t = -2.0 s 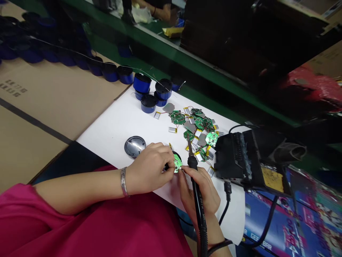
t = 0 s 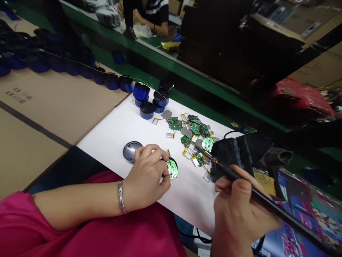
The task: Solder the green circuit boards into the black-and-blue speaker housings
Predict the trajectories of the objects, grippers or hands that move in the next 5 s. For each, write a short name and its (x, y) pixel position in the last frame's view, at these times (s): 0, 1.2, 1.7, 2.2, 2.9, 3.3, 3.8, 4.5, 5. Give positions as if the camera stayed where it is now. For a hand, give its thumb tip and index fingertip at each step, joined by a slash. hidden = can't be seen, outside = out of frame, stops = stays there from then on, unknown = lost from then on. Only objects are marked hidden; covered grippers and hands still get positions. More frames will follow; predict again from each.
black soldering iron: (251, 191) (236, 189) (234, 189) (228, 189) (221, 189) (193, 199) (200, 198) (214, 192) (215, 188)
black-and-blue speaker housing: (171, 168) (171, 167) (171, 167) (171, 168) (171, 168) (171, 169) (169, 173) (180, 125) (187, 94)
green circuit board: (172, 168) (172, 168) (172, 168) (172, 168) (172, 169) (172, 169) (172, 171) (184, 122) (191, 90)
left hand: (163, 173)/(165, 178) (165, 174)/(164, 179) (165, 175)/(165, 179) (165, 175)/(164, 179) (165, 173)/(165, 178) (167, 172)/(165, 178) (168, 175)/(170, 165) (203, 98)/(203, 90) (178, 116)/(178, 104)
right hand: (232, 175)/(233, 167) (206, 179)/(214, 181) (204, 179)/(212, 184) unknown

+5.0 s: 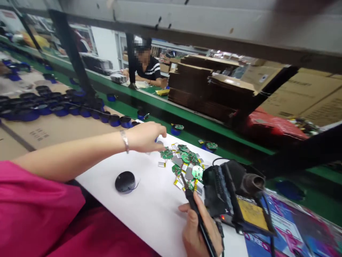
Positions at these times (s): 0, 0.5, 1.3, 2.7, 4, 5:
black soldering iron: (200, 220) (205, 218) (200, 217) (174, 216) (185, 212) (169, 221)
black-and-blue speaker housing: (125, 182) (147, 187) (153, 191) (152, 190) stops
green circuit board: (167, 153) (167, 153) (164, 158) (158, 189) (156, 194) (156, 190)
left hand: (164, 148)/(164, 138) (147, 202)/(149, 177) (167, 160)/(163, 156) (152, 191)/(155, 194) (158, 190)/(161, 190) (153, 194)/(152, 201)
right hand: (192, 210)/(196, 194) (195, 198)/(200, 189) (188, 190)/(190, 181) (166, 193)/(165, 182) (165, 191)/(171, 181) (164, 198)/(164, 184)

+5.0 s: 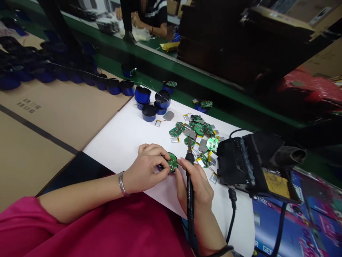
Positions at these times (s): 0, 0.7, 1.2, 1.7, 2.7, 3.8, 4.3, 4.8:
black soldering iron: (190, 193) (206, 223) (202, 219) (198, 220) (197, 220) (194, 199) (187, 197) (186, 198)
right hand: (181, 171)/(183, 158) (194, 211)/(200, 211) (190, 206)/(195, 210) (185, 203)/(189, 219) (184, 204)/(189, 220) (181, 176)/(183, 165) (177, 173)/(177, 167) (177, 173)/(175, 168)

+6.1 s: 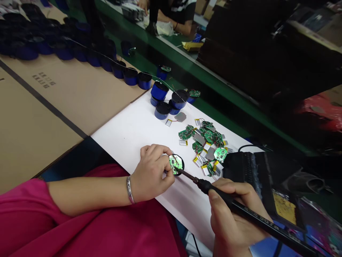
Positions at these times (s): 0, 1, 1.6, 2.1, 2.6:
black soldering iron: (235, 207) (230, 204) (234, 210) (209, 197) (202, 199)
left hand: (168, 168)/(168, 173) (168, 169)/(168, 173) (168, 169)/(168, 173) (168, 169)/(168, 173) (174, 174)/(172, 170)
right hand: (210, 187)/(219, 192) (206, 185)/(215, 192) (211, 190)/(220, 195) (191, 173)/(197, 164) (190, 174)/(195, 168)

